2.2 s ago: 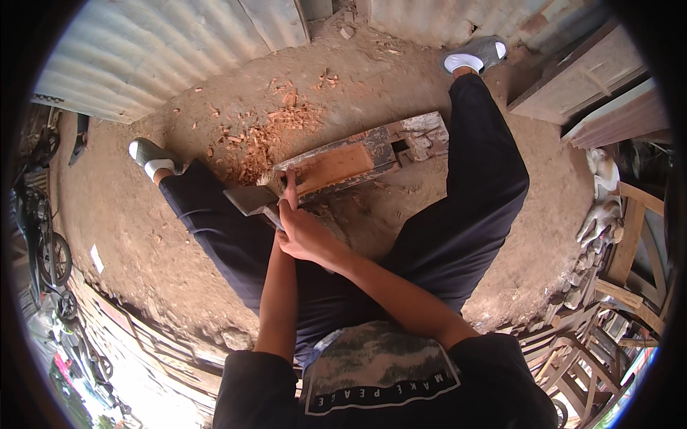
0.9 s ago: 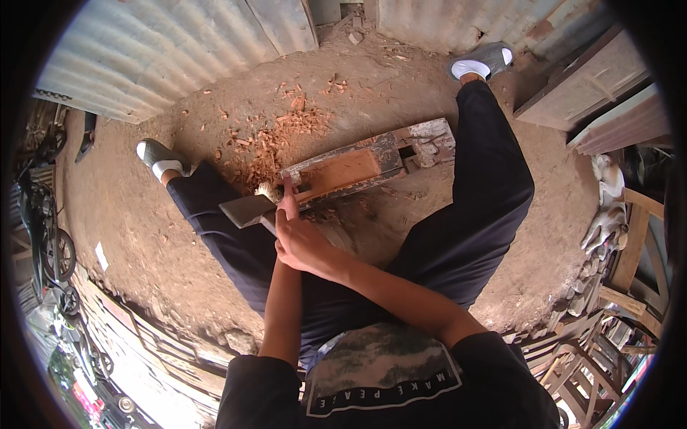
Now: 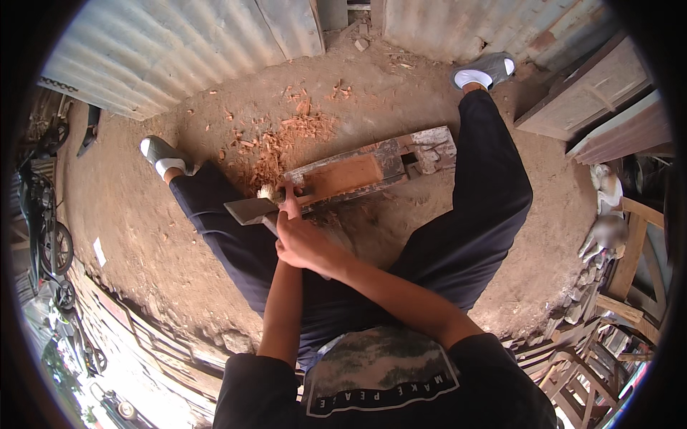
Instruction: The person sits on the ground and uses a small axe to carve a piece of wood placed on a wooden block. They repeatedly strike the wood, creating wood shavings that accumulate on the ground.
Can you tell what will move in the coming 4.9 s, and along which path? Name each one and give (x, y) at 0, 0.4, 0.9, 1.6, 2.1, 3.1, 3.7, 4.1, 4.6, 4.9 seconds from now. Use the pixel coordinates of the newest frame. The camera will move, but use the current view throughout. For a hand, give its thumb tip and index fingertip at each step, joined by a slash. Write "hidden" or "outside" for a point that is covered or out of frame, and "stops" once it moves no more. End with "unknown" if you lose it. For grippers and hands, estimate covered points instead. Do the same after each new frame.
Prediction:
small axe: (264, 217) (255, 223) (272, 215) (304, 229) (298, 232) (269, 224) (282, 215) (275, 220) (270, 229) (277, 229)
chisel with frayed wooden handle: (273, 193) (266, 199) (266, 195) (263, 192) (276, 192) (283, 194) (287, 190) (280, 195) (285, 195) (277, 195)
left hand: (294, 189)/(296, 198) (295, 198)/(296, 204) (293, 188)/(294, 191) (287, 176)/(286, 184) (291, 179)/(287, 183) (297, 192)/(293, 181) (307, 194)/(301, 190) (301, 188)/(295, 180) stops
right hand: (279, 243)/(284, 222) (274, 243)/(277, 223) (283, 241)/(288, 222) (317, 257)/(325, 239) (315, 259)/(320, 241) (291, 252)/(294, 220) (290, 248)/(295, 220) (290, 246)/(295, 220) (292, 250)/(294, 213) (297, 251)/(300, 211)

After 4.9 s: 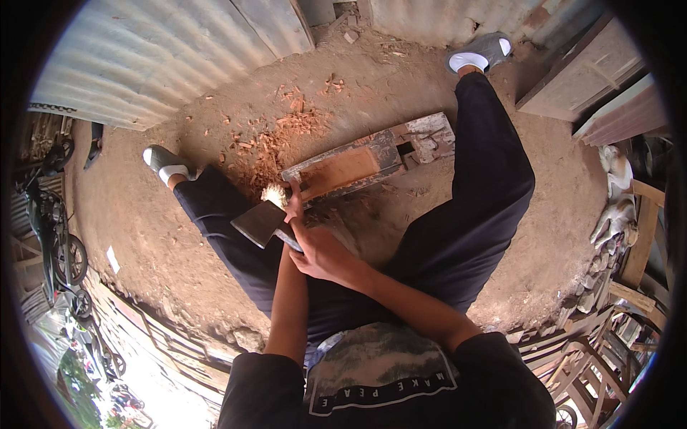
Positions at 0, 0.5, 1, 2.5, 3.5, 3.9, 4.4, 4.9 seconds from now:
small axe: (274, 230) (267, 231) (268, 222) (262, 236) (270, 225) (264, 222) (250, 239) (259, 222)
left hand: (297, 185)/(293, 179) (292, 194)/(290, 191) (288, 193)/(287, 192) (272, 201)/(274, 194) (281, 190)/(281, 187) (281, 188)/(280, 185) stops
right hand: (295, 250)/(295, 210) (280, 250)/(285, 226) (275, 246)/(279, 228) (279, 251)/(279, 231) (283, 251)/(287, 236) (281, 244)/(284, 225) (271, 253)/(276, 237) (273, 242)/(279, 225)

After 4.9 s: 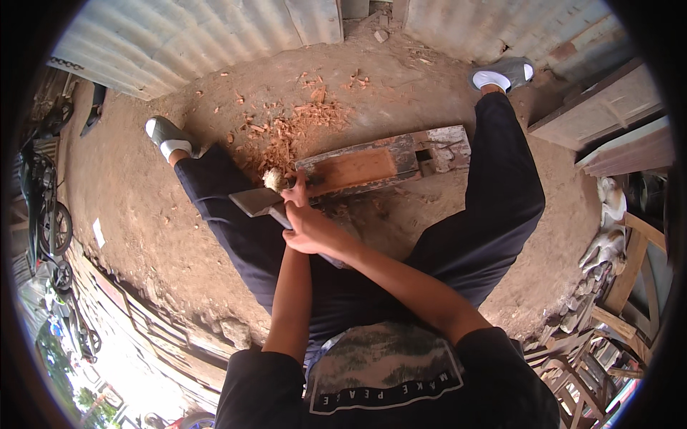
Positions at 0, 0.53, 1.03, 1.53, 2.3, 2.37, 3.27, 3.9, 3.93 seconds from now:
small axe: (269, 209) (248, 181) hidden hidden (267, 219) (267, 218) (382, 189) (386, 180) (388, 180)
chisel with frayed wooden handle: (278, 180) (269, 179) (261, 178) (271, 180) (291, 175) (296, 176) (285, 181) (354, 196) (354, 198)
left hand: (295, 173)/(290, 170) (291, 171)/(285, 167) (286, 172)/(282, 169) (289, 167)/(288, 166) (307, 159)/(307, 168) (309, 161)/(309, 167) (288, 165)/(296, 176) (345, 199)/(351, 181) (347, 203)/(354, 185)
right hand: (283, 232)/(290, 214) (288, 207)/(292, 198) (259, 217)/(258, 200) (260, 232)/(259, 214) (282, 246)/(294, 231) (281, 246)/(293, 231) (378, 210)/(382, 208) (385, 193)/(388, 195) (385, 195)/(387, 198)

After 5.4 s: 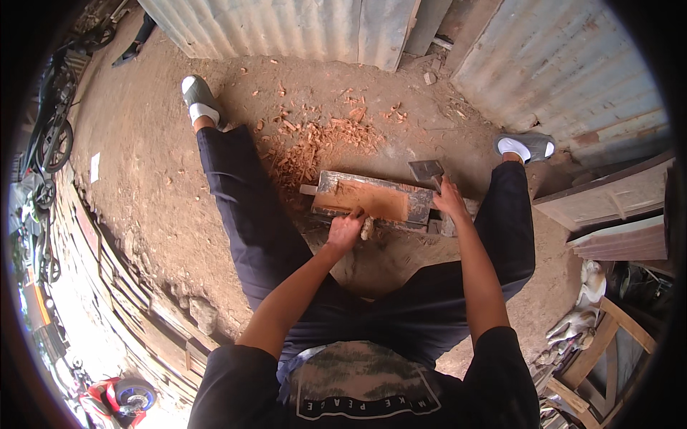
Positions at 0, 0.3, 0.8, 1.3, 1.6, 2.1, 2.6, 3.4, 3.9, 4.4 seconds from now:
small axe: (434, 180) (450, 179) (427, 209) (419, 229) (420, 222) (316, 213) (289, 202) (318, 202) (423, 211) (434, 224)
chisel with frayed wooden handle: (365, 224) (370, 221) (322, 174) (331, 174) (339, 182) (318, 177) (318, 181) (323, 178) (328, 169) (328, 179)
left hand: (357, 226)/(368, 212) (372, 226)/(375, 209) (339, 159)/(336, 169) (348, 160)/(344, 170) (351, 167)/(349, 175) (327, 187)/(328, 194) (322, 199)/(323, 204) (324, 194)/(324, 198) (350, 167)/(344, 168) (348, 174)/(343, 171)
right hand: (436, 192)/(447, 175) (446, 192)/(451, 182) (414, 230)/(419, 219) (405, 253)/(409, 246) (403, 245)/(409, 238) (316, 239)/(332, 227) (293, 221)/(309, 217) (312, 218)/(320, 217) (406, 230)/(404, 224) (418, 241)/(419, 236)

